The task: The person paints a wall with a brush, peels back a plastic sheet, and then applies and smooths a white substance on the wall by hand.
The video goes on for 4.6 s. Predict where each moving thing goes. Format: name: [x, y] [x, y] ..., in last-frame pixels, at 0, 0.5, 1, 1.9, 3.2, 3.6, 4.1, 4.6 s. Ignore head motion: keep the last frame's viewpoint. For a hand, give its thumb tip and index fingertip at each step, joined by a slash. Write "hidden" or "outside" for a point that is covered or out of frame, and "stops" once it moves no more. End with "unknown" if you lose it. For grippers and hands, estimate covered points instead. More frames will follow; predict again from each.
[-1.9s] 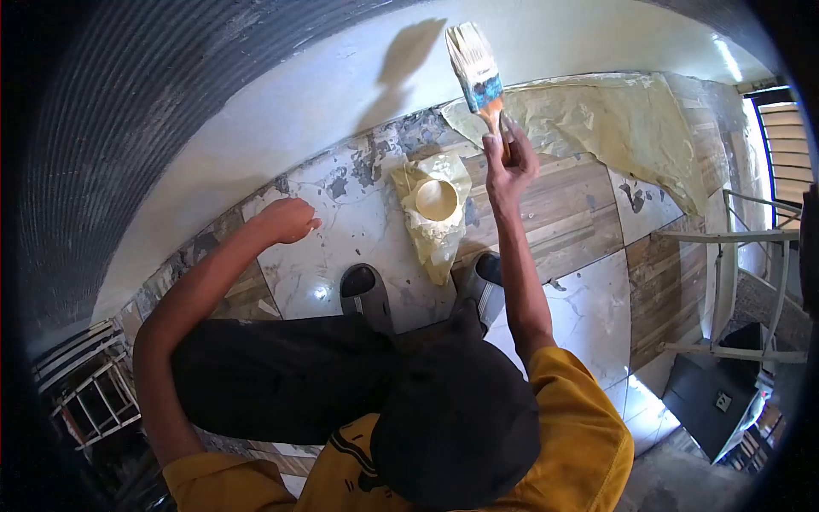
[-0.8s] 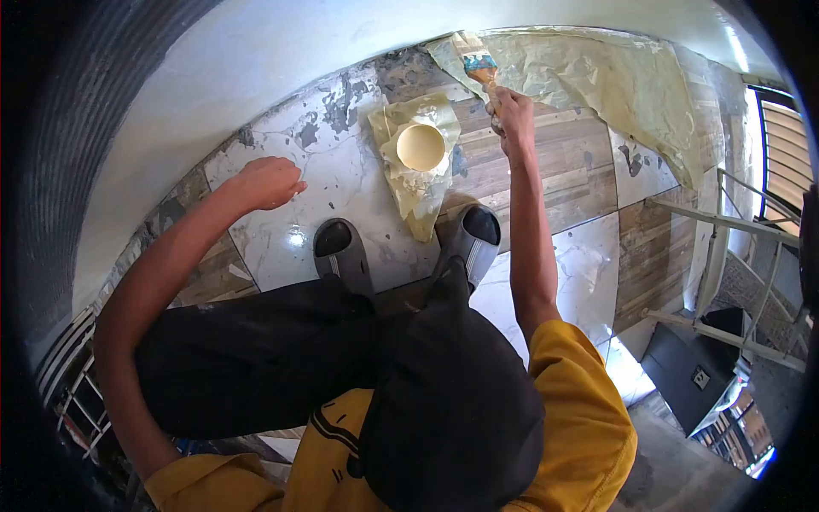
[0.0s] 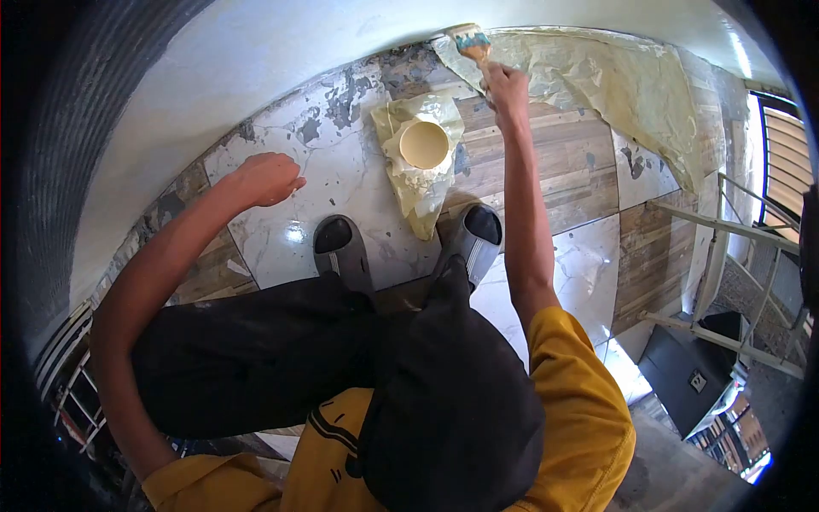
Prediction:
paintbrush with blue band: [475, 47] [512, 66] [499, 59] [480, 56] [517, 38] [478, 5] outside [494, 29]
left hand: [299, 182]/[280, 185] [416, 110]/[421, 96] [458, 68]/[452, 44] [447, 70]/[437, 48] [325, 121]/[342, 107] [238, 166]/[249, 150] [251, 182]/[251, 166] [256, 183]/[256, 174]
right hand: [489, 65]/[479, 78] [531, 93]/[518, 94] [519, 80]/[508, 90] [499, 74]/[492, 88] [522, 91]/[529, 74] [484, 53]/[492, 34] [495, 48]/[505, 28] [496, 82]/[506, 57]

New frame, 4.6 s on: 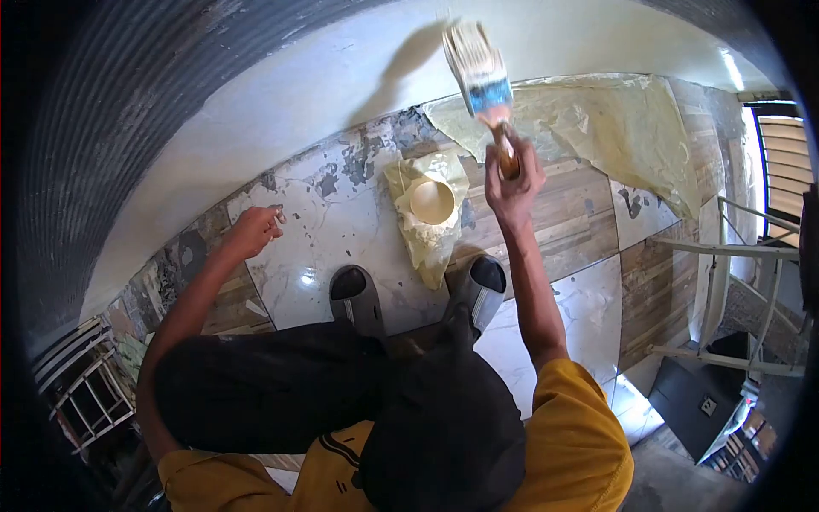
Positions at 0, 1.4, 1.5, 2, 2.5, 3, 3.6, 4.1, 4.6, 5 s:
paintbrush with blue band: [489, 97] [473, 76] [463, 96] [464, 80] [476, 125] [459, 109] [486, 79] [503, 73] [481, 86] [480, 136]
left hand: [279, 232]/[279, 224] [283, 217]/[281, 214] [283, 212]/[282, 207] [270, 215]/[280, 194] [270, 216]/[285, 202] [279, 213]/[294, 200] [271, 219]/[287, 208] stops
right hand: [492, 147]/[500, 124] [476, 119]/[483, 104] [471, 133]/[474, 118] [467, 132]/[479, 115] [491, 168]/[497, 151] [470, 140]/[474, 130] [491, 122]/[496, 109] [506, 120]/[512, 107] [488, 140]/[499, 120] [486, 178]/[493, 162]

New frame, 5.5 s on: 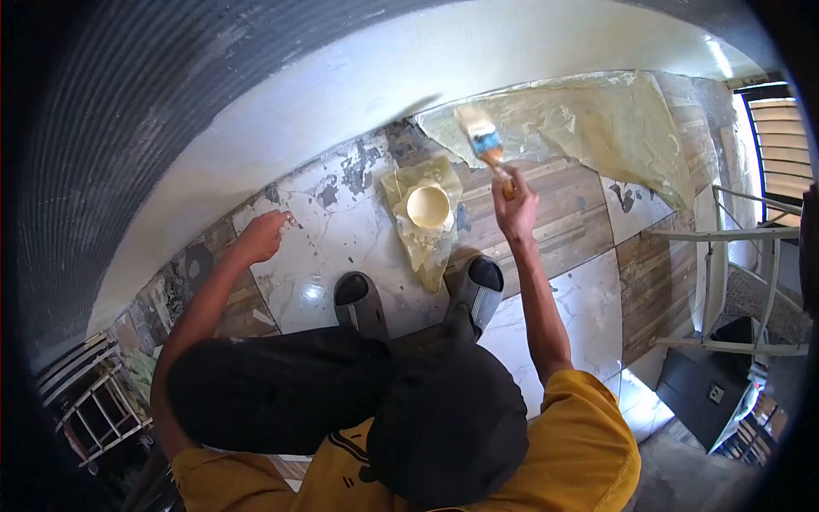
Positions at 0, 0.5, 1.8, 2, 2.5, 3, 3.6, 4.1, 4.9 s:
paintbrush with blue band: [486, 143] [489, 134] [473, 139] [483, 135] [494, 140] [484, 136] [481, 149] [485, 158] [548, 198]
round cream paint cup: [427, 206] [427, 206] [427, 206] [427, 206] [427, 206] [427, 206] [427, 206] [433, 207] [486, 218]
small yellow plastic sheet: [426, 236] [426, 236] [426, 236] [426, 236] [426, 236] [426, 236] [426, 236] [428, 236] [459, 233]
large yellow plastic sheet: [596, 120] [596, 120] [596, 120] [596, 120] [582, 121] [564, 122] [556, 129] stops
left hand: [274, 232]/[288, 222] [275, 234]/[290, 219] [286, 232]/[297, 221] [348, 193]/[355, 178] [439, 144]/[433, 123] [412, 154]/[410, 135] [382, 198]/[378, 194] [395, 195]/[393, 186] [443, 192]/[445, 187]
right hand: [498, 179]/[504, 170] [502, 168]/[505, 157] [493, 162]/[485, 168] [500, 163]/[487, 165] [508, 167]/[504, 176] [491, 167]/[483, 168] [459, 182]/[480, 171] [468, 193]/[487, 182] [517, 221]/[537, 217]

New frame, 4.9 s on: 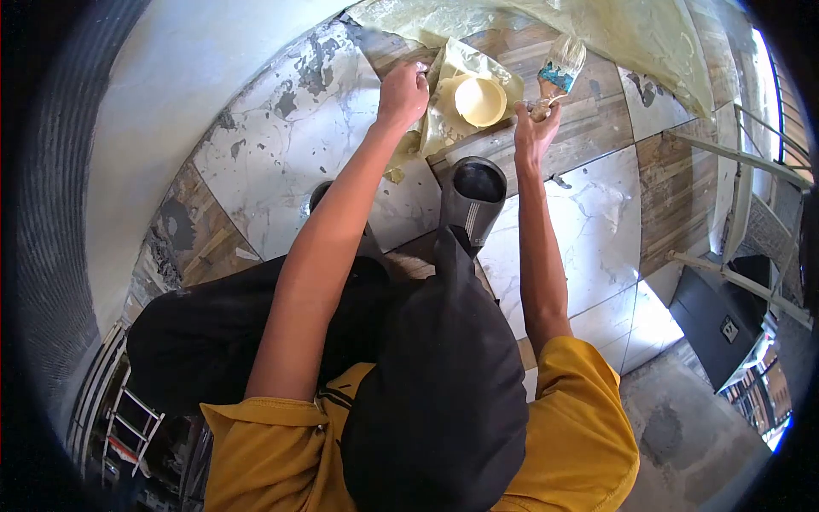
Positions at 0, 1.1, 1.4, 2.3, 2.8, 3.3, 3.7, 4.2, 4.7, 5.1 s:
paintbrush with blue band: [555, 78] [612, 143] [637, 135] [621, 81] [585, 3] outside outside outside outside outside
round cream paint cup: [479, 101] [553, 138] stops
small yellow plastic sheet: [448, 122] [502, 133] stops
large yellow plastic sheet: [601, 18] [601, 18] outside outside [432, 23] [440, 28] [454, 26] [450, 28] [451, 31] [462, 31]
left hand: [420, 75]/[423, 69] [477, 63]/[477, 55] [370, 21]/[362, 8] [299, 40]/[296, 48] [229, 111]/[226, 119] [342, 64]/[330, 46] [397, 47]/[375, 20] [390, 62]/[369, 32] [390, 68]/[371, 36] [446, 29]/outside
right hand: [519, 105]/[543, 101] [576, 154]/[590, 155] [598, 143]/[618, 145] [572, 100]/[605, 94] [553, 30]/[568, 23] [529, 13]/[552, 6] [546, 2]/outside [547, 12]/[568, 8] [547, 14]/[569, 13] outside

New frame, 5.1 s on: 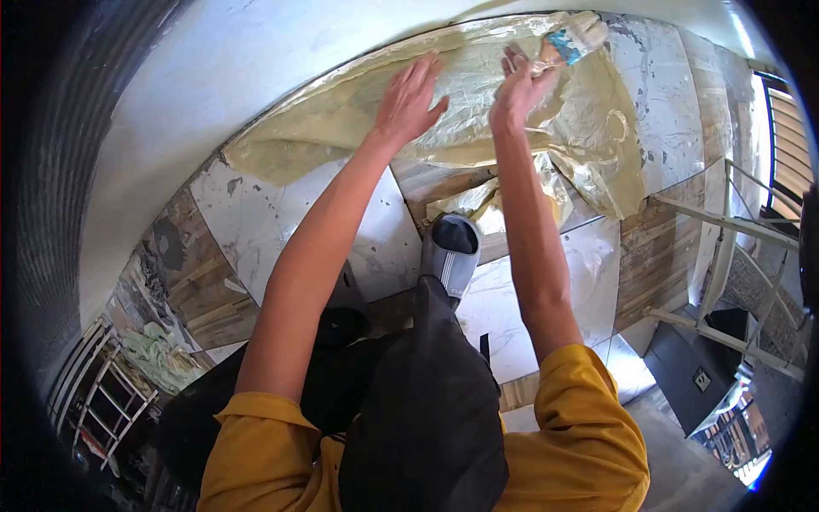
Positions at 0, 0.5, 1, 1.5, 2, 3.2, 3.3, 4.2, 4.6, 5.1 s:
paintbrush with blue band: [563, 47] [536, 42] [536, 40] [531, 62] [494, 57] [494, 67] [492, 66] [493, 61] [485, 56] [493, 51]
left hand: [448, 97]/[442, 62] [472, 73]/[464, 38] [472, 71]/[460, 39] [449, 68]/[446, 49] [443, 94]/[436, 68] [470, 83]/[458, 48] [471, 82]/[459, 50] [475, 79]/[462, 45] [476, 77]/[459, 59] [459, 80]/[448, 50]
right hand: [518, 58]/[549, 54] [500, 54]/[521, 51] [501, 52]/[519, 48] [522, 92]/[515, 100] [494, 84]/[486, 99] [497, 94]/[492, 106] [496, 94]/[491, 105] [497, 90]/[491, 97] [495, 83]/[491, 100] [499, 80]/[489, 96]

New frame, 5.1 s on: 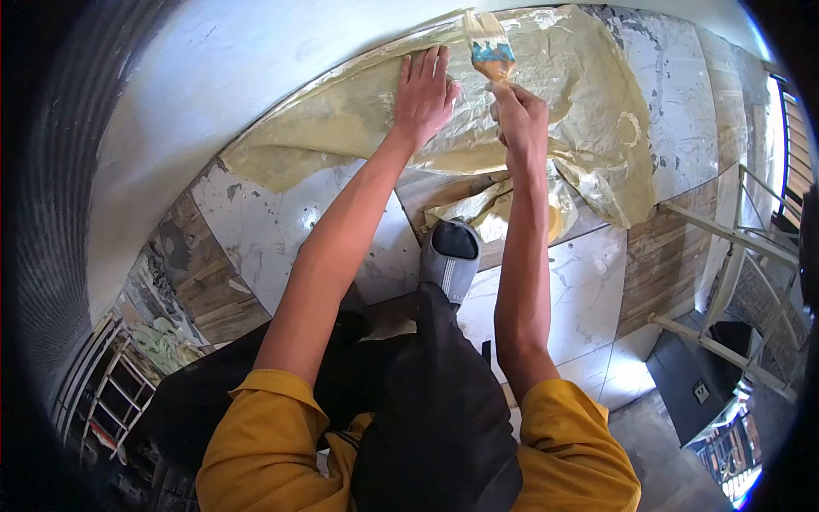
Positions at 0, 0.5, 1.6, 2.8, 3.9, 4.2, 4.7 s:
paintbrush with blue band: [491, 54] [494, 49] [496, 68] outside [629, 272] [563, 270] [559, 263]
left hand: [457, 82]/[445, 50] [453, 89]/[444, 59] [399, 118]/[400, 107] [342, 157]/[341, 153] [300, 233]/[310, 219] [427, 244]/[437, 232] [381, 196]/[386, 179]
right hand: [498, 86]/[488, 103] [496, 85]/[485, 99] [514, 106]/[518, 102] [572, 73]/[580, 48] [614, 326]/[611, 317] [563, 312]/[576, 303] [560, 303]/[570, 292]

